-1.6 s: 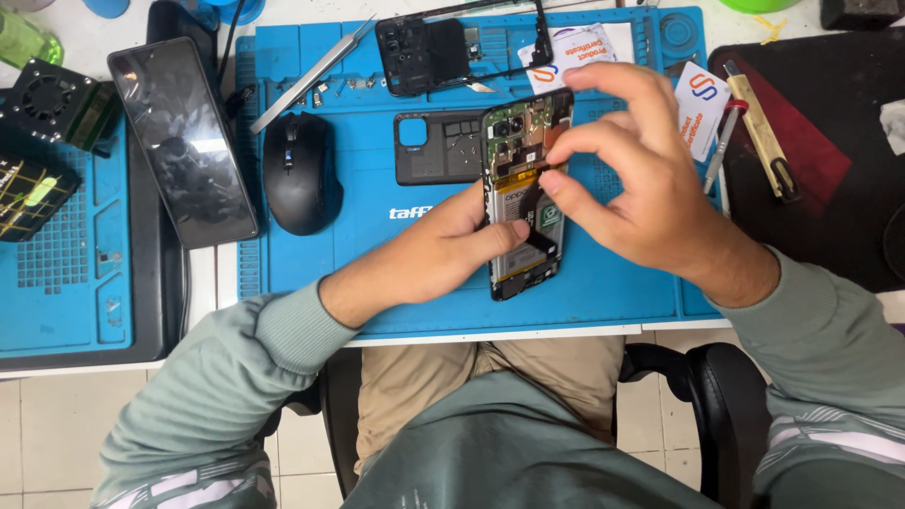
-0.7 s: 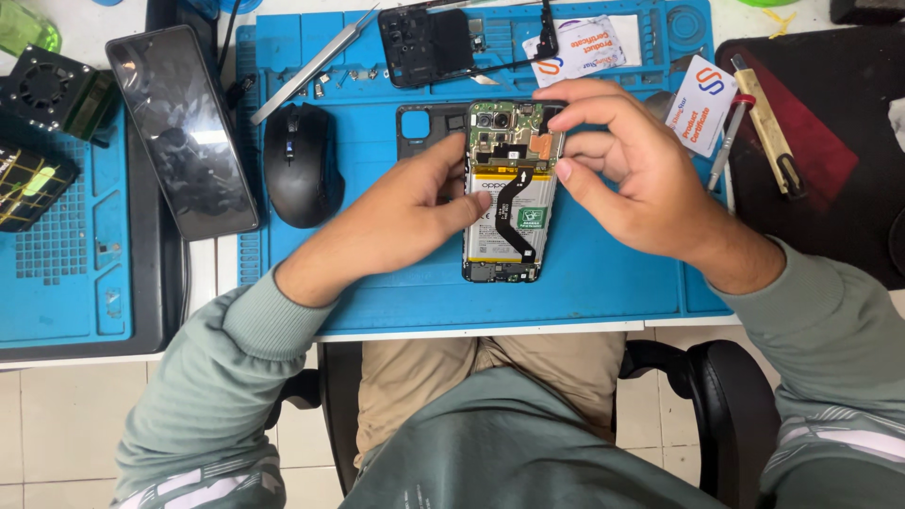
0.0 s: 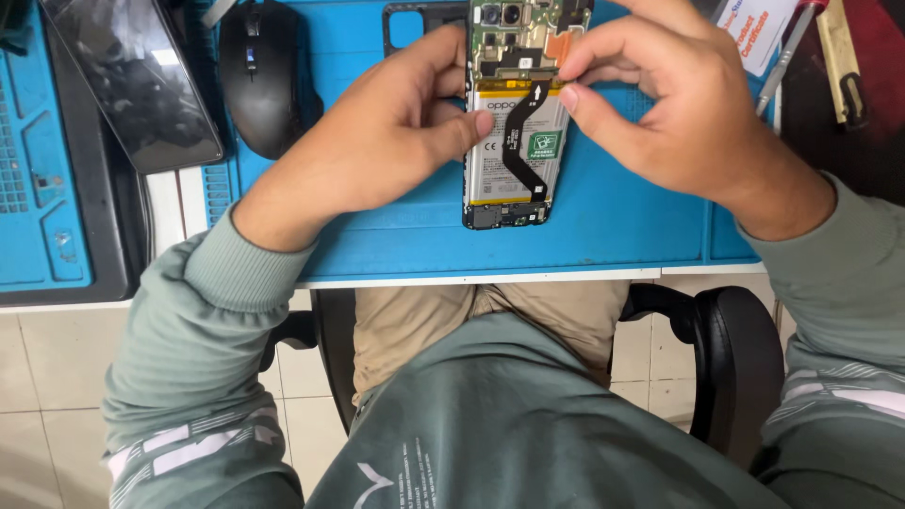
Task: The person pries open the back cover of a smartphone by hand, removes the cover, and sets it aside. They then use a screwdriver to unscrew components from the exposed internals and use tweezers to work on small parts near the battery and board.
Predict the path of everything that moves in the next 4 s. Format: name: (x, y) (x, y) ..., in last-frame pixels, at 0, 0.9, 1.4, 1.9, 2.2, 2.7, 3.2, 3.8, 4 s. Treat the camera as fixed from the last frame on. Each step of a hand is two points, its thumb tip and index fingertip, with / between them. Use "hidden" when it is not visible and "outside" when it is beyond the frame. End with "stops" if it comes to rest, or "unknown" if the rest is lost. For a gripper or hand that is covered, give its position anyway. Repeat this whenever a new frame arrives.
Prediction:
opened smartphone with exposed battery: (520, 113) (533, 63) (497, 23) (503, 21) outside outside outside outside outside
silver screwdriver with red cap: (785, 57) (785, 57) (785, 57) (785, 57) (785, 57) (771, 79) outside (799, 15) outside
left hand: (487, 125)/(505, 63) (488, 71)/(491, 17) outside/(447, 4) (448, 13)/outside outside outside outside (445, 19)/outside (460, 43)/outside
right hand: (574, 92)/(577, 70) (579, 94)/outside (571, 105)/(585, 54) (572, 109)/(593, 52) outside (760, 70)/(796, 19) outside outside outside

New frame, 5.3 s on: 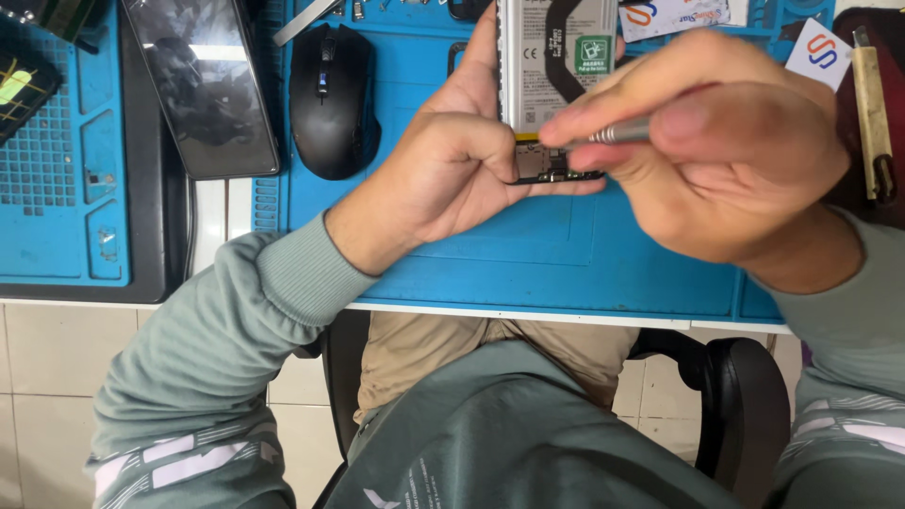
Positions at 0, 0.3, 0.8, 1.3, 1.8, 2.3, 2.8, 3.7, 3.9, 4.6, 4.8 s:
opened smartphone with exposed battery: (556, 45) (558, 52) (553, 46) (536, 36) (520, 32) (530, 37) (426, 26) (335, 29) (371, 21) outside (507, 2)
silver screwdriver with red cap: (622, 131) (644, 89) hidden (649, 27) (597, 51) (561, 62) (584, 16) (641, 45) (667, 43) hidden (787, 23)
left hand: (508, 171)/outside (512, 164)/outside (509, 157)/outside (499, 150)/outside (492, 141)/outside (508, 175)/outside (428, 64)/outside (331, 21)/(351, 18) unknown
right hand: (597, 151)/(660, 89) (645, 112)/(688, 51) (626, 119)/(677, 31) (666, 62)/outside (554, 122)/(552, 95) (539, 136)/(541, 120) (572, 93)/(585, 84) (614, 36)/(597, 42) (612, 43)/(599, 42) (622, 64)/outside (616, 80)/outside

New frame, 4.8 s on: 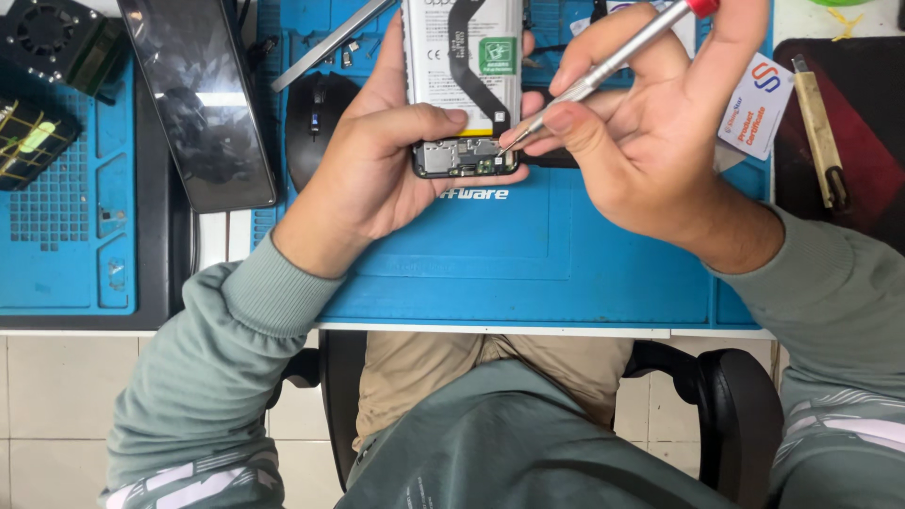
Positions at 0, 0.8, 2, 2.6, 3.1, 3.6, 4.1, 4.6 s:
opened smartphone with exposed battery: (462, 49) (471, 63) (475, 75) (478, 76) (467, 67) (469, 70) stops
silver screwdriver with red cap: (605, 68) (581, 87) (556, 107) (584, 77) (594, 75) (574, 84) (552, 129) (549, 107)
left hand: (452, 121)/outside (464, 136)/outside (472, 140)/(461, 18) (472, 136)/(459, 17) (464, 126)/(451, 3) (468, 129)/(455, 8) (469, 131)/(459, 13) (470, 132)/(459, 16)
right hand: (565, 112)/outside (536, 121)/(640, 10) (571, 119)/(582, 65) (558, 105)/outside (572, 104)/outside (555, 113)/outside (546, 144)/(570, 100) (535, 135)/(573, 56)

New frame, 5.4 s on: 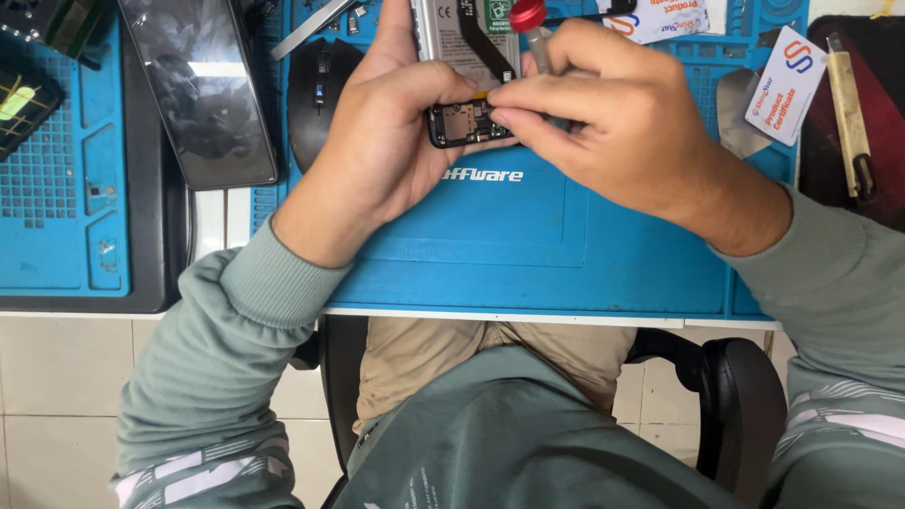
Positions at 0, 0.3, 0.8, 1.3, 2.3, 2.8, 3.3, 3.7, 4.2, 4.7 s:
opened smartphone with exposed battery: (464, 28) (475, 37) (262, 54) (240, 17) (370, 110) (363, 98) (388, 113) (379, 89) (388, 92) (371, 72)
silver screwdriver with red cap: (542, 59) (525, 43) (535, 36) (606, 48) (632, 269) stops
left hand: (462, 90)/outside (468, 90)/outside (248, 34)/outside (249, 49)/outside (267, 132)/(343, 30) (278, 133)/(338, 18) (317, 153)/(366, 33) (296, 114)/(342, 12) (312, 115)/(346, 12) (318, 103)/(315, 8)
right hand: (501, 112)/(507, 91) (511, 105)/(519, 88) (530, 87)/(528, 75) (572, 62)/(564, 52) (527, 230)/(534, 180) (459, 229)/(457, 182) (469, 226)/(477, 205) (460, 204)/(456, 186) (460, 216)/(458, 189) (442, 198)/(416, 165)

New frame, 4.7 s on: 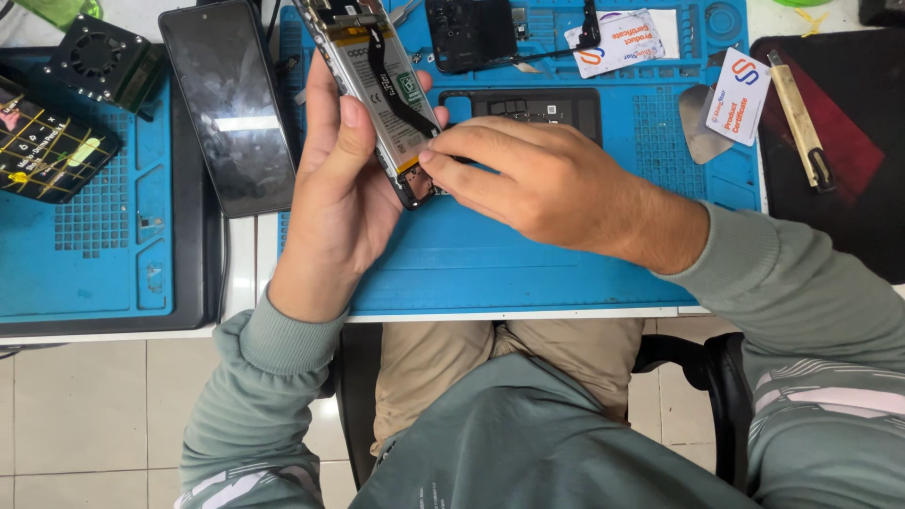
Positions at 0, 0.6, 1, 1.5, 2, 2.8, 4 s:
opened smartphone with exposed battery: (385, 85) (387, 86) (448, 102) (458, 95) (299, 48) (298, 42) (433, 95)
long metal tweezers: (306, 89) (306, 89) (306, 89) (306, 89) (306, 89) hidden (709, 170)
left hand: (343, 107)/(337, 39) (362, 122)/(344, 40) (391, 124)/(376, 58) (374, 126)/(342, 51) (325, 90)/(298, 31) (326, 97)/(301, 29) (454, 175)/(425, 56)
right hand: (449, 186)/(426, 154) (464, 148)/(456, 70) (473, 146)/(451, 85) (478, 145)/(464, 86) (422, 9)/outside outside (601, 182)/(650, 149)

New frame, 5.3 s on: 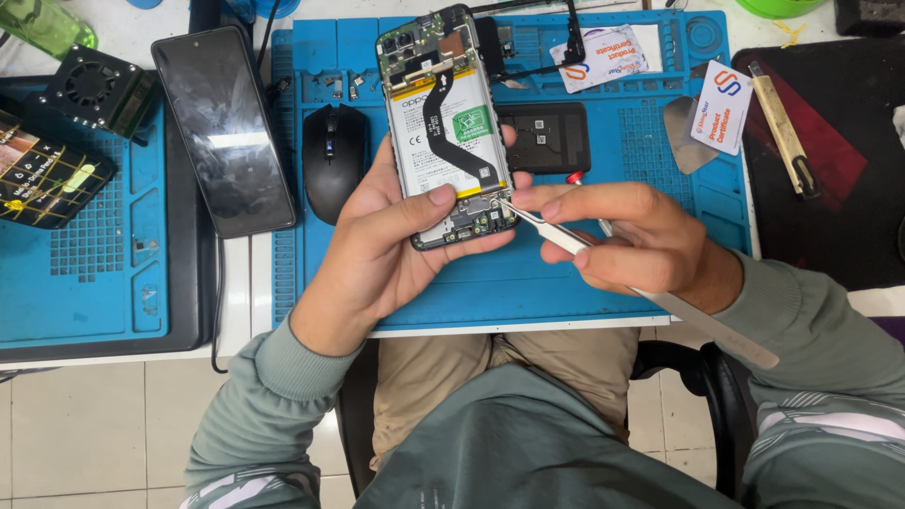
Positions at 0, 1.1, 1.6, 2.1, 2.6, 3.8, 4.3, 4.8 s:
opened smartphone with exposed battery: (443, 127) (451, 133) (453, 133) (448, 127) (433, 122) (428, 139) (504, 258) (525, 293)
long metal tweezers: (643, 286) (656, 265) (649, 267) (655, 264) (683, 190) (593, 133) (603, 131) (584, 156)
left hand: (451, 191)/(455, 102) (448, 185)/(467, 105) (445, 185)/(470, 112) (446, 189)/(462, 102) (442, 182)/(435, 93) (294, 108)/(337, 73) (397, 158)/(500, 206) (519, 263)/(561, 230)
right hand: (569, 245)/(588, 247) (576, 234)/(593, 237) (561, 240)/(569, 240) (572, 240)/(582, 238) (603, 197)/(617, 181) (544, 193)/(501, 164) (588, 181)/(544, 188) (558, 198)/(527, 215)

